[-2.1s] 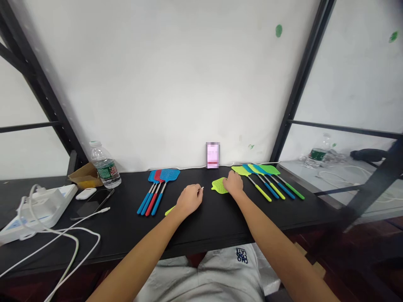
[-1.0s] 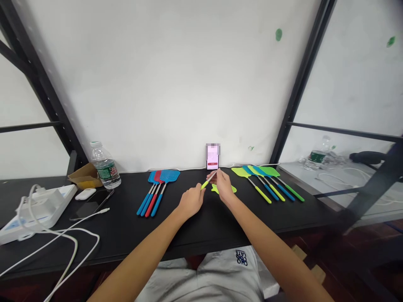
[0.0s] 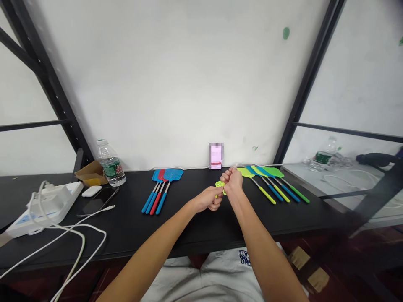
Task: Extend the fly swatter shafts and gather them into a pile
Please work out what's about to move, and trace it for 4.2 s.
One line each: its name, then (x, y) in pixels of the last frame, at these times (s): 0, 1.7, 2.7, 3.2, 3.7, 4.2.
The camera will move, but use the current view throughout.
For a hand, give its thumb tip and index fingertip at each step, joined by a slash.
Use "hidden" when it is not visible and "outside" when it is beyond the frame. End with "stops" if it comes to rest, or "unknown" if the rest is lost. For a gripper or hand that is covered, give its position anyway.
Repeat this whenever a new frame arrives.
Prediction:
lime green swatter handle: (217, 195) (218, 185) (215, 197) (210, 188) (202, 187) (205, 190)
metal telescopic swatter shaft: hidden hidden (223, 185) (217, 187) (203, 178) (205, 182)
left hand: (226, 187)/(218, 196) (226, 184)/(222, 194) (224, 185)/(218, 198) (221, 191)/(214, 195) (203, 190)/(200, 192) (207, 191)/(202, 193)
right hand: (230, 168)/(234, 172) (231, 166)/(232, 171) (240, 162)/(239, 168) (222, 167)/(223, 170) (220, 172)/(222, 174) (219, 181)/(232, 177)

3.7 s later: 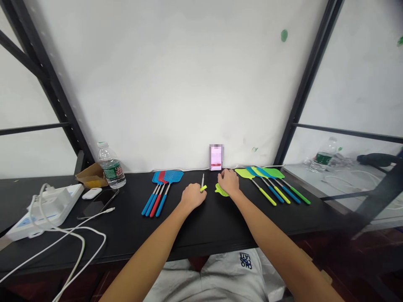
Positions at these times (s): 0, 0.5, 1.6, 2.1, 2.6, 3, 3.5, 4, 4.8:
lime green swatter head: (222, 190) (225, 189) (226, 190) (231, 191) stops
lime green swatter handle: (202, 190) (205, 192) (198, 189) (198, 189) (199, 188) (206, 184) (207, 185) (211, 187) (209, 192)
metal telescopic swatter shaft: (203, 180) (205, 184) (212, 193) (211, 194) (209, 195) (216, 176) (227, 167) (218, 169) (209, 173)
left hand: (203, 192)/(200, 194) (207, 193)/(202, 196) (199, 190)/(195, 188) (199, 190)/(195, 188) (200, 190)/(197, 190) (206, 184)/(205, 188) (208, 187)/(209, 187) (218, 187)/(213, 192) (219, 191)/(212, 198)
right hand: (220, 174)/(222, 176) (219, 183)/(232, 179) (220, 182)/(223, 183) (208, 195)/(213, 194) (207, 197)/(214, 200) (215, 174)/(216, 178) unknown

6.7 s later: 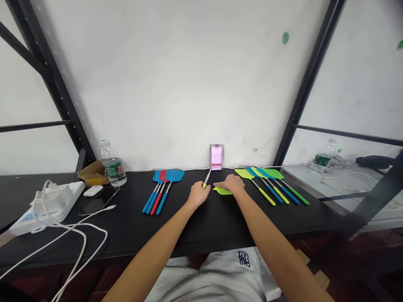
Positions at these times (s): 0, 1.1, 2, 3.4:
lime green swatter head: (224, 190) (229, 180) (229, 184) (225, 184)
metal telescopic swatter shaft: (208, 176) (212, 183) (212, 188) (212, 189)
left hand: (210, 186)/(206, 190) (209, 185)/(201, 196) stops
right hand: (216, 183)/(231, 179) (234, 167)/(232, 176) (231, 168)/(229, 176) (229, 168)/(229, 173)

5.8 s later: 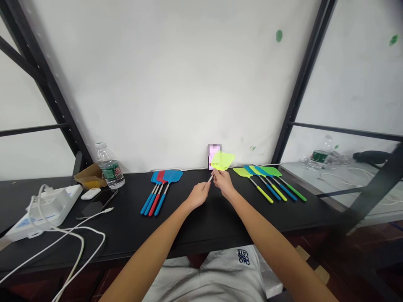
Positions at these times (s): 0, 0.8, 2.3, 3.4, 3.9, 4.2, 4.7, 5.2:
lime green swatter head: (222, 160) (224, 158) (258, 159) (235, 159) (236, 177) (236, 182) (231, 183) (222, 185)
lime green swatter handle: hidden (203, 197) hidden hidden (177, 195) (177, 196) (178, 199) (180, 202)
metal telescopic swatter shaft: (211, 178) (212, 178) (227, 180) (213, 179) (213, 184) (215, 187) (213, 189) (208, 191)
left hand: (211, 181)/(209, 192) (211, 176)/(209, 189) (216, 191)/(209, 203) (208, 186)/(204, 194) (206, 188)/(197, 195) (207, 190)/(197, 197) (210, 191)/(200, 197) (211, 192)/(202, 197)
right hand: (212, 168)/(213, 175) (212, 168)/(215, 174) (246, 163)/(244, 166) (219, 168)/(218, 173) (243, 169)/(243, 173) (237, 172)/(239, 176) (233, 172)/(235, 175) (226, 173)/(226, 176)

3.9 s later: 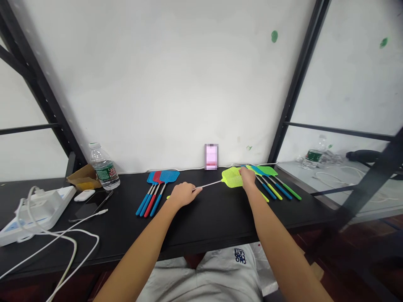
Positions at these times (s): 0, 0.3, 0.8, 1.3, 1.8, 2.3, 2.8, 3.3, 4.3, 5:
lime green swatter head: (232, 177) (232, 182) (227, 183) (218, 185) (218, 182) (210, 168) (183, 171) (174, 175) stops
lime green swatter handle: (172, 195) (172, 196) (173, 200) (175, 202) (173, 201) hidden hidden hidden hidden (163, 204)
metal telescopic swatter shaft: (209, 185) (211, 187) (209, 189) (204, 191) (202, 189) (198, 180) (177, 179) hidden hidden (169, 188)
lime green fly swatter: (261, 193) (261, 193) (261, 193) (261, 193) (261, 193) (261, 193) (249, 183) (247, 182) (237, 180) (206, 181)
left hand: (202, 188)/(193, 196) (203, 190)/(194, 197) (206, 191)/(196, 198) (208, 192)/(198, 197) (205, 190)/(196, 196) (197, 184)/(195, 188) (176, 187)/(175, 185) (171, 189)/(170, 185) (170, 187)/(168, 184) (210, 189)/(205, 188)
right hand: (240, 168)/(240, 173) (234, 172)/(235, 176) (229, 172)/(231, 175) (222, 173)/(223, 176) (222, 172)/(220, 173) (234, 167)/(232, 170) (241, 174)/(247, 172) (243, 181)/(246, 178) (235, 174)/(235, 176) (211, 172)/(212, 177)

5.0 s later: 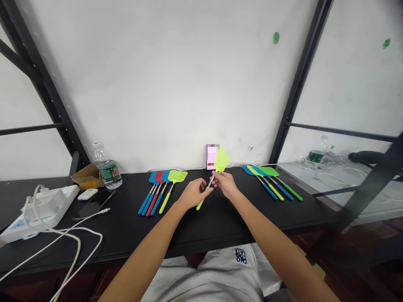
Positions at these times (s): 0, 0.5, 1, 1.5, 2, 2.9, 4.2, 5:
lime green fly swatter: (212, 180) (208, 175) (209, 182) (207, 186) (208, 174) (230, 173) (243, 173) (221, 180)
left hand: (211, 188)/(207, 188) (202, 184)/(201, 187) (203, 187)/(202, 190) (204, 190)/(201, 193) (204, 182)/(206, 183) (222, 187)/(221, 198) (213, 184)/(208, 195) (201, 182)/(197, 185)
right hand: (213, 171)/(214, 177) (228, 166)/(227, 173) (233, 167)/(231, 172) (226, 173)/(227, 175) (217, 169)/(212, 176) (232, 168)/(230, 174) (247, 164)/(245, 171) (219, 170)/(217, 176)

